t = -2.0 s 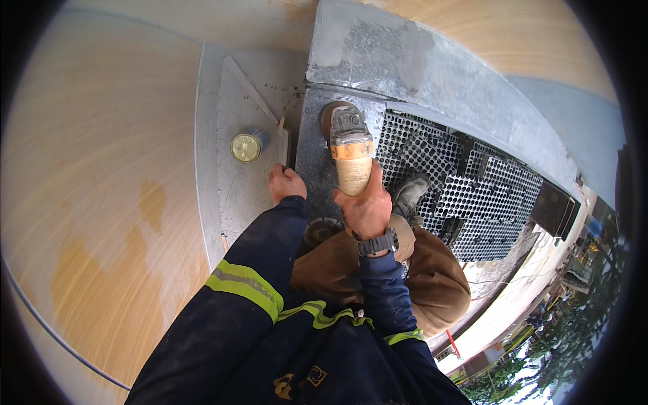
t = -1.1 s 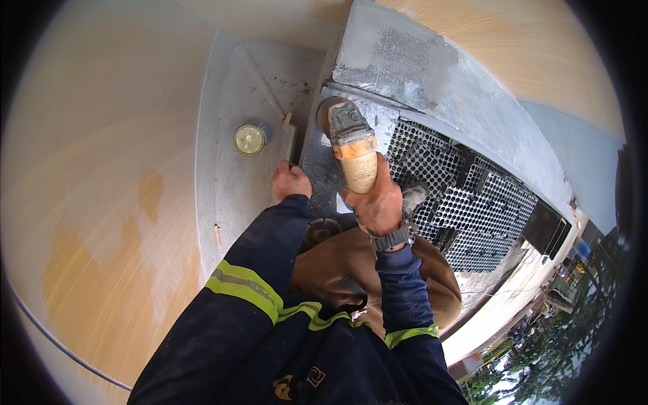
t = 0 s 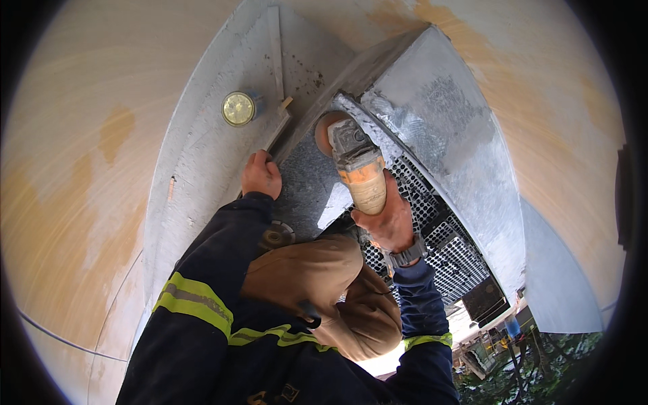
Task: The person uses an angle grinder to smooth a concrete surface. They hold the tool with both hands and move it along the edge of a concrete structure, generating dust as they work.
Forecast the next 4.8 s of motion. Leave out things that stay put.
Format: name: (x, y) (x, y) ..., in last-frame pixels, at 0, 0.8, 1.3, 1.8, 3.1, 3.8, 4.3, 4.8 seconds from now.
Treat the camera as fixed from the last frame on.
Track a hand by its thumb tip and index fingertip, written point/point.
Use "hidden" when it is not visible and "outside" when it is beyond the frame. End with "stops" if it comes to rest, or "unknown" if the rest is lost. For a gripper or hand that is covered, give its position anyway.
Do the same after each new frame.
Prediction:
orange corded angle grinder: (363, 176) (367, 177) (369, 172) (362, 174) (361, 174) (374, 184) (378, 185) (384, 187)
right hand: (357, 211)/(379, 168) (364, 208)/(384, 163) (365, 206)/(386, 160) (361, 206)/(380, 158) (361, 205)/(380, 160) (371, 215)/(392, 171) (371, 217)/(394, 174) (376, 219)/(398, 177)

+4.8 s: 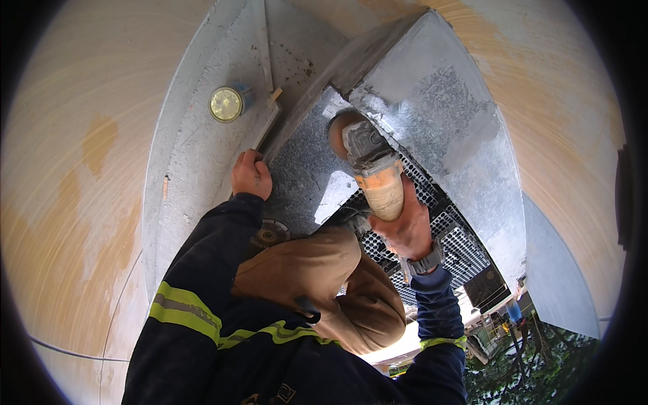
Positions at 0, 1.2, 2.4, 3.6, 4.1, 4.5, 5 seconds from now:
orange corded angle grinder: (380, 181) (382, 184) (387, 196) (396, 201) (399, 199) (402, 203) (397, 212)
right hand: (372, 215)/(394, 171) (374, 218)/(396, 174) (381, 227)/(404, 185) (387, 232)/(409, 192) (391, 231)/(413, 190) (392, 233)/(414, 194) (389, 241)/(410, 202)

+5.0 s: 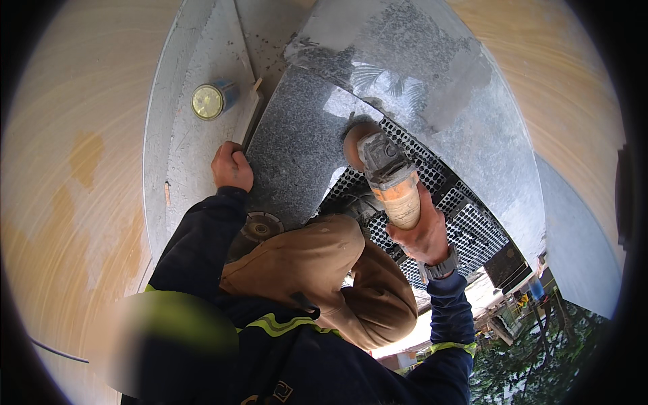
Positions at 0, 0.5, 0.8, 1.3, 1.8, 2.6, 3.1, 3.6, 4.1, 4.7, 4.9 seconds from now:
orange corded angle grinder: (396, 190) (386, 186) (386, 179) (382, 177) (379, 179) (380, 187) (393, 186) (395, 187) (388, 189) (392, 185) (385, 189)
right hand: (390, 224)/(410, 178) (385, 219)/(403, 171) (384, 213)/(402, 166) (379, 212)/(398, 163) (377, 214)/(396, 164) (373, 224)/(395, 176) (384, 220)/(408, 175) (385, 222)/(410, 178) (381, 223)/(405, 177) (384, 220)/(407, 173) (380, 224)/(402, 176)

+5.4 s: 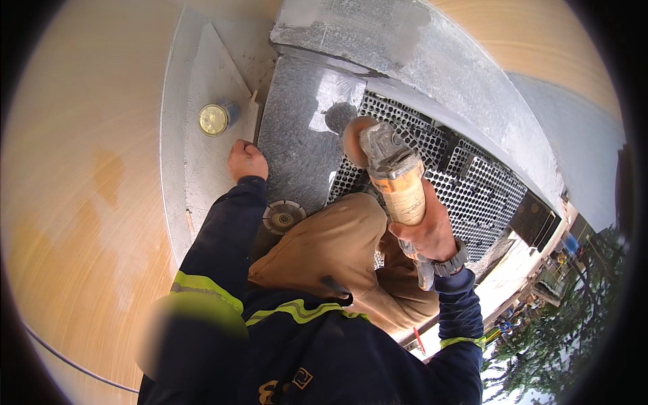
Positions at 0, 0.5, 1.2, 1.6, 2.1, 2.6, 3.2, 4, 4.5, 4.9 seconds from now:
orange corded angle grinder: (399, 186) (386, 193) (367, 163) (369, 160) (367, 158) (369, 158) (374, 160) (375, 171) (354, 144) (352, 141)
left hand: (247, 146)/(250, 145) (238, 138)/(241, 138) (231, 140)/(228, 135) (228, 141)/(227, 138) (227, 142)/(228, 139) (227, 142)/(228, 138) (230, 143)/(230, 141) (233, 142)/(235, 140) (237, 148)/(239, 146) (234, 149)/(234, 146)
right hand: (393, 225)/(409, 175) (381, 198)/(380, 173) (369, 162)/(359, 145) (370, 158)/(360, 142) (369, 157)/(357, 139) (371, 156)/(359, 140) (376, 158)/(364, 142) (363, 191)/(376, 165) (341, 176)/(375, 142) (341, 174)/(375, 140)

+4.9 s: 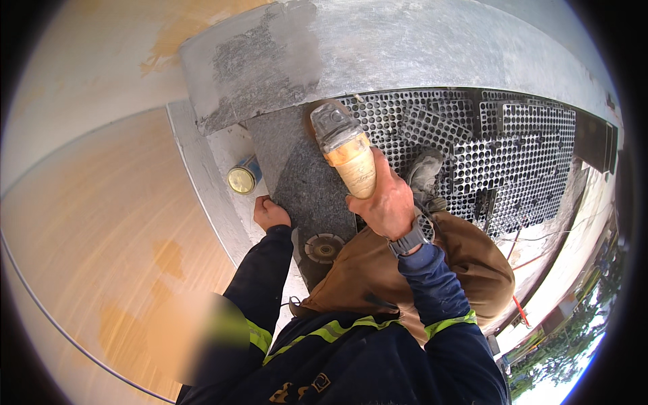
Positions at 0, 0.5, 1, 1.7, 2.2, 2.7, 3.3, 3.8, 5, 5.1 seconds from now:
orange corded angle grinder: (350, 159) (353, 158) (355, 158) (357, 160) (357, 185) (371, 218) (281, 271) (263, 272) (233, 224) (218, 227)
left hand: (266, 200)/(267, 196) (264, 202)/(267, 198) (263, 204)/(264, 200) (263, 204)/(265, 201) (265, 203)/(267, 199) (267, 184)/(264, 178) (295, 285)/(300, 256) (253, 262)/(263, 242) (189, 209)/(217, 188) (171, 217)/(195, 193)
right hand: (354, 195)/(372, 147) (359, 194)/(375, 144) (362, 194)/(378, 145) (366, 193)/(377, 147) (366, 225)/(380, 169) (372, 257)/(403, 204) (313, 282)/(313, 261) (293, 303)/(280, 272) (419, 216)/(432, 220) (415, 198)/(425, 200)

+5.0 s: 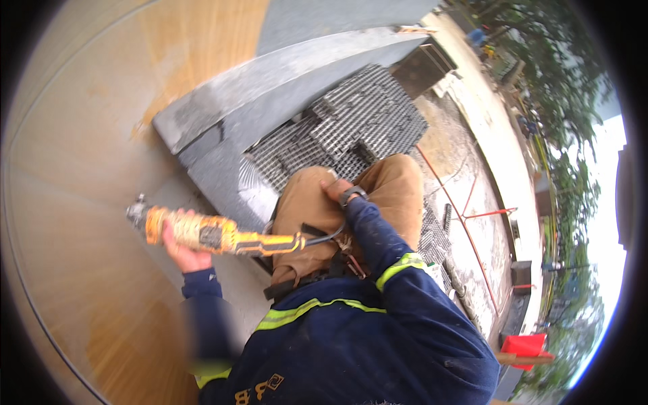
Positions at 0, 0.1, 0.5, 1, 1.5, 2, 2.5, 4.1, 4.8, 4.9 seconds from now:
orange corded angle grinder: (197, 232) (187, 237) (179, 224) (205, 239) (207, 243) (205, 246) (205, 244) (195, 246) stops
left hand: (162, 224)/(178, 209) (150, 230)/(164, 215) (140, 214)/(156, 196) (176, 221)/(180, 212) (182, 221)/(184, 219) (183, 217)/(189, 216) (188, 212)/(194, 212) (182, 208)/(190, 209) stops
right hand: (319, 183)/(335, 186) (310, 178)/(322, 182) (336, 178)/(331, 182) (366, 183)/(359, 170) (319, 195)/(314, 183) (196, 240)/(201, 240) (192, 239)/(195, 230) (180, 232)/(183, 224) stops

